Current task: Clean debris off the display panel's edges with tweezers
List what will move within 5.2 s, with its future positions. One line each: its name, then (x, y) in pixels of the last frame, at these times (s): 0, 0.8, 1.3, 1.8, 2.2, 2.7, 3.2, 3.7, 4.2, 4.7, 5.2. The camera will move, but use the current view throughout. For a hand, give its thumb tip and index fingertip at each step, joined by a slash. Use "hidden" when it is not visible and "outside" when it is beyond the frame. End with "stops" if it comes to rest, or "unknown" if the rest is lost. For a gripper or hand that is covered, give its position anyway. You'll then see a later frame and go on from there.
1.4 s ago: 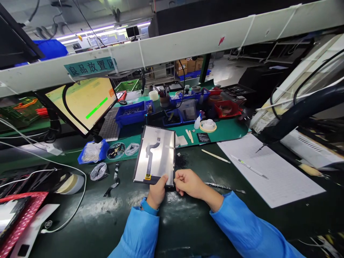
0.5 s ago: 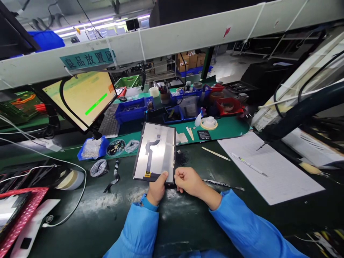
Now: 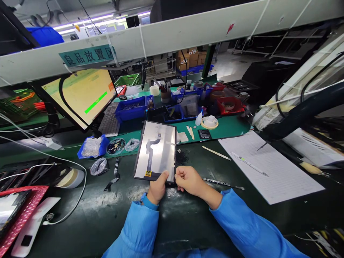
silver-backed display panel with flex cable: (157, 152) (157, 152) (158, 151) (157, 152) (158, 150) (159, 147) stops

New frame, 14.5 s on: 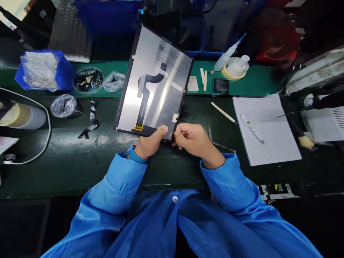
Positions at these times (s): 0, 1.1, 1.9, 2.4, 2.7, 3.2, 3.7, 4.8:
silver-backed display panel with flex cable: (155, 85) (155, 86) (155, 85) (154, 86) (154, 86) (154, 86) (154, 85) (144, 88)
right hand: (174, 135)/(178, 142) (173, 135)/(179, 142) (174, 135)/(180, 142) (173, 135)/(180, 142) (173, 134)/(180, 144) (174, 134)/(181, 143) (175, 133)/(181, 142) (183, 117)/(183, 125)

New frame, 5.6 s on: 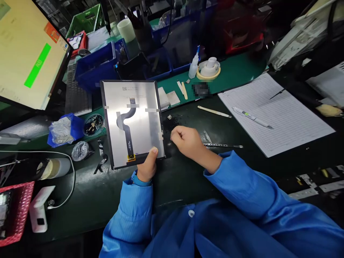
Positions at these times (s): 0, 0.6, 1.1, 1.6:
left hand: (154, 148)/(150, 139) (151, 148)/(149, 138) (152, 147)/(147, 136) (160, 150)/(158, 144)
right hand: (172, 134)/(176, 143) (161, 142)/(163, 146) (169, 135)/(167, 136) (167, 141)/(169, 146)

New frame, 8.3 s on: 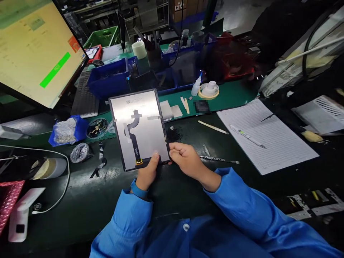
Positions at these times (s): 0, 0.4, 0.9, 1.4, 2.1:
right hand: (168, 155)/(161, 154) (168, 158)/(160, 153) (171, 151)/(169, 158) (173, 146)/(167, 150) (172, 149)/(168, 151)

